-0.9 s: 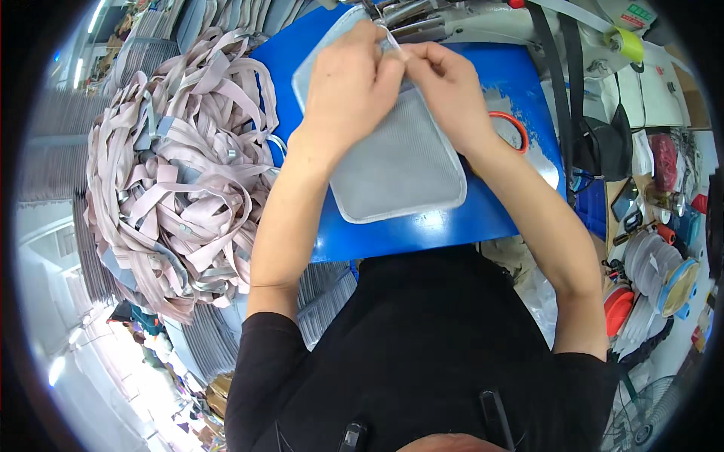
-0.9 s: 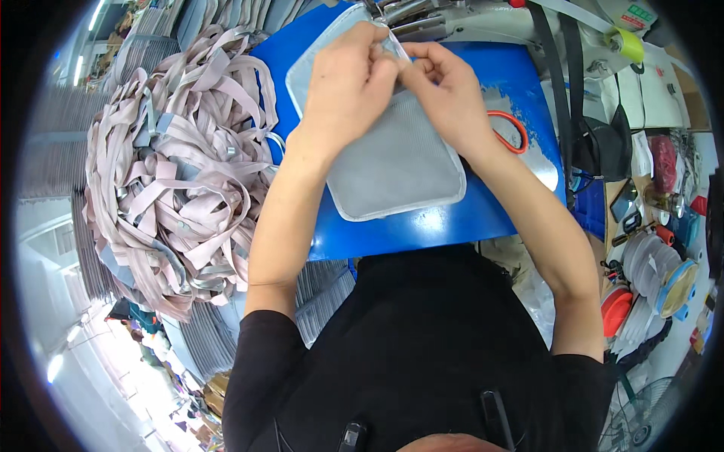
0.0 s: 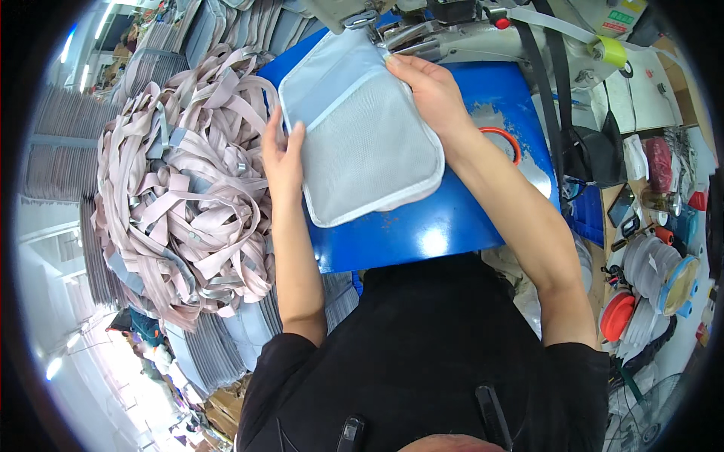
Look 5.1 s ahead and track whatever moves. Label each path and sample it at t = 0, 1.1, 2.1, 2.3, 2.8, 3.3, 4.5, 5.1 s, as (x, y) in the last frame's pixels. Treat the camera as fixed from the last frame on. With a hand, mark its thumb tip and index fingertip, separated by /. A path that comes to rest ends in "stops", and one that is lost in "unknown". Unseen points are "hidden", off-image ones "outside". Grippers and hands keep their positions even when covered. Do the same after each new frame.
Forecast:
gray mesh and pink fabric pouch: (360, 128) (342, 124) (331, 62) (333, 91) (330, 106) (335, 109) (381, 194) (381, 194)
scissors with red and yellow handles: (499, 144) (499, 144) (499, 144) (499, 144) (499, 144) (439, 136) (475, 154) hidden
light blue fabric panel: hidden hidden hidden hidden hidden hidden (182, 343) (346, 290)
left hand: (297, 125)/(276, 104) (280, 144)/(258, 109) (280, 80)/(271, 67) (303, 124)/(280, 111) (297, 141)/(272, 134) (298, 139)/(281, 130) (199, 352)/(187, 349) (350, 350)/(346, 339)
right hand: (389, 59)/(376, 67) (416, 109)/(396, 97) unknown

